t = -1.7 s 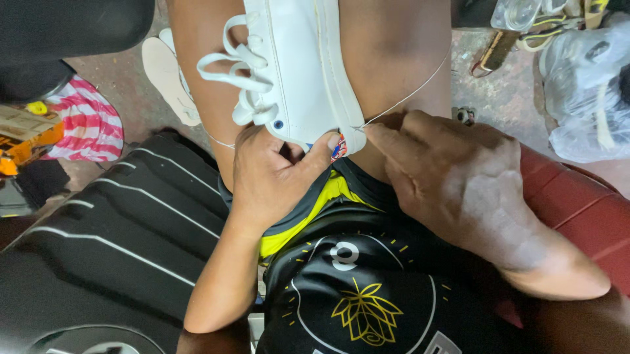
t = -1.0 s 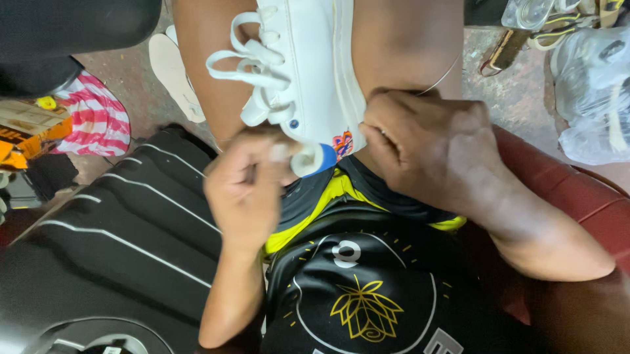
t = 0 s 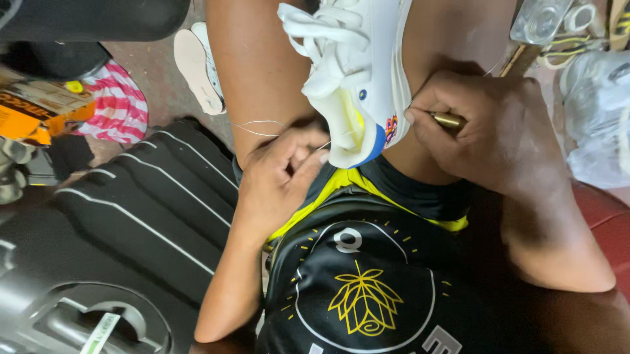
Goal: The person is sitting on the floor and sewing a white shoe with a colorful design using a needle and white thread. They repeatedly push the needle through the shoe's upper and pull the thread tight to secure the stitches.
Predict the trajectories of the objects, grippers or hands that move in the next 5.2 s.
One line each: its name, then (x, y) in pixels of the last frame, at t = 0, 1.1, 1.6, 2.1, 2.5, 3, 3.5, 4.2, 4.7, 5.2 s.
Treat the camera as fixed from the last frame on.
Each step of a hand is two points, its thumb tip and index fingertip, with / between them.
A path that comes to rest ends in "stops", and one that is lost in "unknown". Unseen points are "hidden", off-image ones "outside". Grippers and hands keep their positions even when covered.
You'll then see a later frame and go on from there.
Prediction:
white sneaker with colorful heel design: (362, 54) (314, 61) (321, 64) (326, 66) (318, 72) (306, 66) (315, 64) (307, 63) (313, 62) (318, 63)
brass-handled stitching awl (needle): (441, 119) hidden hidden (401, 123) (448, 116) (437, 141) (437, 141) hidden hidden (379, 134)
white sewing thread: (325, 145) (442, 75) (432, 82) (398, 115) (412, 113) (393, 108) (384, 146) (388, 101) (403, 86) (400, 75)
left hand: (320, 160)/(314, 141) (316, 144)/(324, 124) (324, 139)/(322, 116) (325, 135)/(326, 132) (309, 142)/(304, 132) (362, 141)/(363, 129) (359, 157)/(361, 104) (380, 163)/(343, 75) (341, 152)/(329, 111) (319, 138)/(307, 140)
right hand: (411, 111)/(420, 108) (380, 134)/(392, 123) (375, 140)/(384, 121) (378, 133)/(425, 119) (426, 121)/(472, 124) (398, 151)/(413, 127) (402, 157)/(412, 151) (461, 108)/(464, 74) (399, 143)/(385, 108) (336, 164)/(357, 101)

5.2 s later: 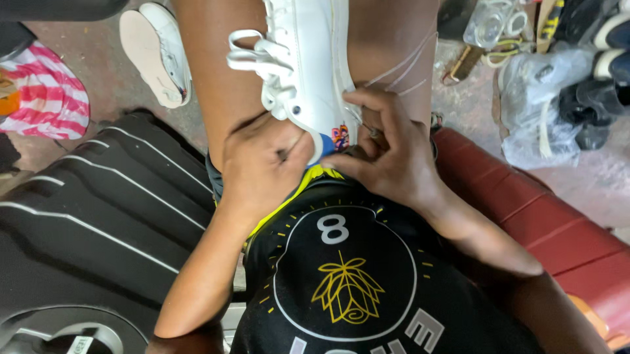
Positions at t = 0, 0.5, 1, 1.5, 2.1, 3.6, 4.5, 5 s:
white sneaker with colorful heel design: (310, 57) (323, 55) (333, 61) (319, 62) (315, 63) (315, 78) (306, 67) (310, 63)
brass-handled stitching awl (needle): (372, 133) (383, 125) (400, 124) (384, 124) (412, 103) hidden (364, 132) (357, 127)
white sewing thread: (394, 74) (252, 140) (395, 102) (385, 100) (390, 91) (389, 132) (402, 108) (402, 108)
left hand: (308, 136)/(296, 138) (196, 136)/(181, 170) (300, 116)/(266, 80) (292, 148)/(300, 123) (313, 135)/(315, 127) (315, 155)/(317, 142) (324, 134)/(319, 122) (327, 136)/(319, 128)
right hand: (326, 164)/(351, 98) (338, 144)/(366, 100) (350, 138)/(380, 97) (341, 142)/(370, 95) (386, 164)/(409, 78) (430, 83)/(432, 122) (382, 142)/(370, 124) (382, 152)/(367, 124)

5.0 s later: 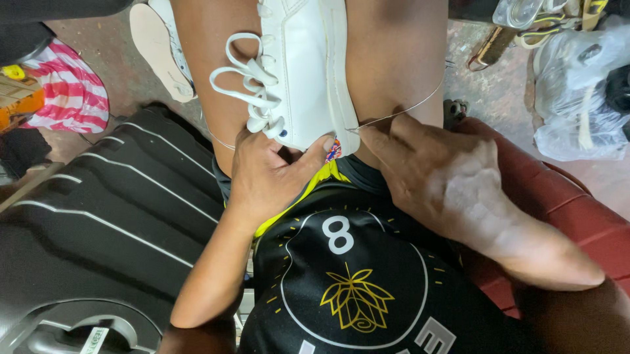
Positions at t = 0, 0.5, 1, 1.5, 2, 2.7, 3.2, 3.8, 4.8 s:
white sneaker with colorful heel design: (305, 64) (303, 60) (310, 59) (351, 72) (352, 74) (335, 82) (330, 79) (322, 77) (313, 81)
brass-handled stitching awl (needle): (358, 132) (345, 121) (397, 120) (451, 119) (449, 120) (429, 137) (385, 133) hidden (445, 133)
white sewing thread: (406, 109) (406, 109) (406, 109) (297, 149) (313, 147) (394, 117) (459, 93) hidden (381, 129)
left hand: (327, 142)/(318, 132) (320, 129)/(312, 122) (329, 133)/(318, 131) (288, 182)/(275, 153) (297, 168)/(290, 143) (325, 156)/(329, 145) (328, 149)/(336, 135) (323, 146)/(319, 144) (383, 165)/(368, 150)
right hand: (386, 157)/(368, 129) (356, 134)/(366, 133) (368, 138)/(376, 132) (414, 123)/(422, 116) (414, 125)/(421, 118) (392, 131)/(402, 128) (382, 137)/(398, 132) (379, 138)/(407, 127) (401, 136)/(453, 131)

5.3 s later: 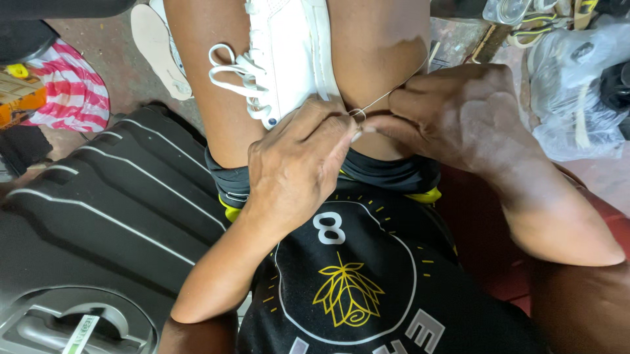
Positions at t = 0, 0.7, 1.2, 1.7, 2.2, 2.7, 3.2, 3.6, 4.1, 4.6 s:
white sneaker with colorful heel design: (290, 64) (281, 65) (285, 68) (273, 66) (270, 73) (312, 74) (302, 76) (307, 79) (333, 78) (319, 81)
brass-handled stitching awl (needle): hidden hidden (408, 130) (399, 132) (390, 134) (382, 136) (374, 138) (370, 145) (408, 126) (388, 134)
white sewing thread: (366, 110) (341, 172) (356, 148) (369, 115) (367, 98) (374, 109) (370, 79) (246, 167) (389, 78) (390, 78)
left hand: (351, 132)/(350, 124) (328, 140)/(333, 117) (341, 162)/(340, 81) (350, 167)/(305, 58) (346, 161)/(286, 51) (286, 159)/(287, 141) (317, 159)/(281, 193) (197, 169)/(194, 204) (315, 145)/(279, 111) (273, 124)/(260, 134)
right hand: (375, 129)/(404, 105) (357, 188)/(365, 179) (369, 154)/(383, 149) (486, 58)/(488, 53) (394, 136)/(378, 106) (361, 156)/(364, 104) (329, 170)/(345, 108) (324, 162)/(339, 117) (362, 156)/(381, 105) (341, 160)/(361, 111)

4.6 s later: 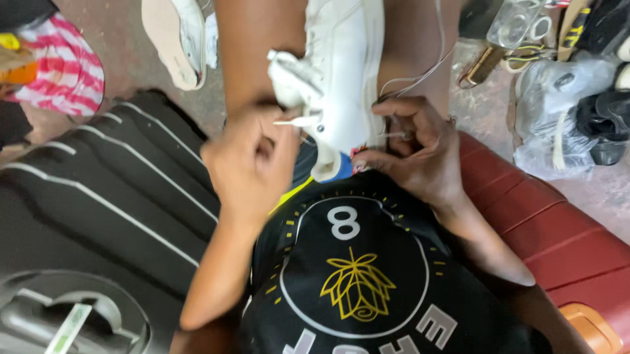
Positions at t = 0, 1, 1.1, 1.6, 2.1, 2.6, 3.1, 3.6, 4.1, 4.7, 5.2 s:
white sneaker with colorful heel design: (342, 77) (332, 73) (328, 72) (332, 74) (335, 79) (332, 78) (322, 80) (327, 83) (329, 80) (336, 73) (356, 79)
brass-handled stitching awl (needle): (404, 136) (393, 144) (403, 137) (480, 78) (415, 107) (399, 118) (385, 129) (373, 138) (365, 135) (397, 136) (426, 137)
white sewing thread: (413, 81) (414, 86) (405, 94) (417, 121) (393, 115) (417, 115) (397, 109) (401, 101) (401, 101) (401, 101) (234, 125)
left hand: (294, 113)/(280, 123) (316, 141)/(322, 134) (315, 138)/(313, 137) (325, 150)/(333, 132) (326, 148)/(308, 156) (331, 165)/(331, 135) (337, 147)/(334, 131) (338, 149)/(337, 132) (342, 144)/(339, 129) (336, 146)/(328, 134) (298, 170)/(283, 136)
right hand: (354, 158)/(379, 110) (369, 156)/(380, 106) (378, 149)/(391, 132) (457, 106)/(442, 127) (402, 113)/(404, 140) (518, 80)/(489, 111) (416, 130)/(410, 120) (394, 153)/(377, 136) (396, 159)/(375, 130) (370, 132)/(379, 138) (397, 137)/(398, 126)

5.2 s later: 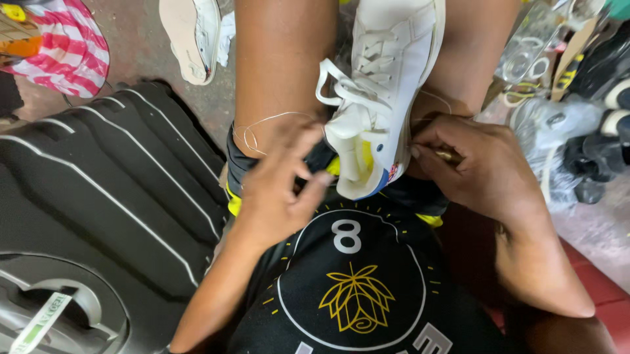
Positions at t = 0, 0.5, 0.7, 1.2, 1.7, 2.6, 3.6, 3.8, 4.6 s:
white sneaker with colorful heel design: (386, 93) (396, 65) (372, 73) (365, 78) (351, 78) (359, 69) (355, 64) (352, 61) (358, 69)
brass-handled stitching awl (needle): (445, 154) (464, 127) (443, 136) hidden hidden (470, 134) (447, 131) (393, 140) (410, 140)
white sewing thread: (276, 118) (286, 177) (276, 133) (430, 102) (421, 101) (412, 123) (411, 101) (416, 98) (438, 75)
left hand: (319, 172)/(310, 138) (271, 185)/(268, 180) (322, 156)/(329, 156) (341, 158)/(335, 155) (333, 159)/(333, 139) (316, 151)/(305, 144) (378, 130)/(391, 107) (370, 128)/(385, 104) (380, 137)/(377, 126)
right hand: (417, 152)/(419, 142) (434, 133)/(427, 131) (410, 140)/(408, 131) (394, 155)/(402, 148) (397, 155)/(398, 148) (441, 137)/(488, 138) (416, 151)/(437, 139) (399, 163)/(407, 142) (398, 155)/(406, 131)

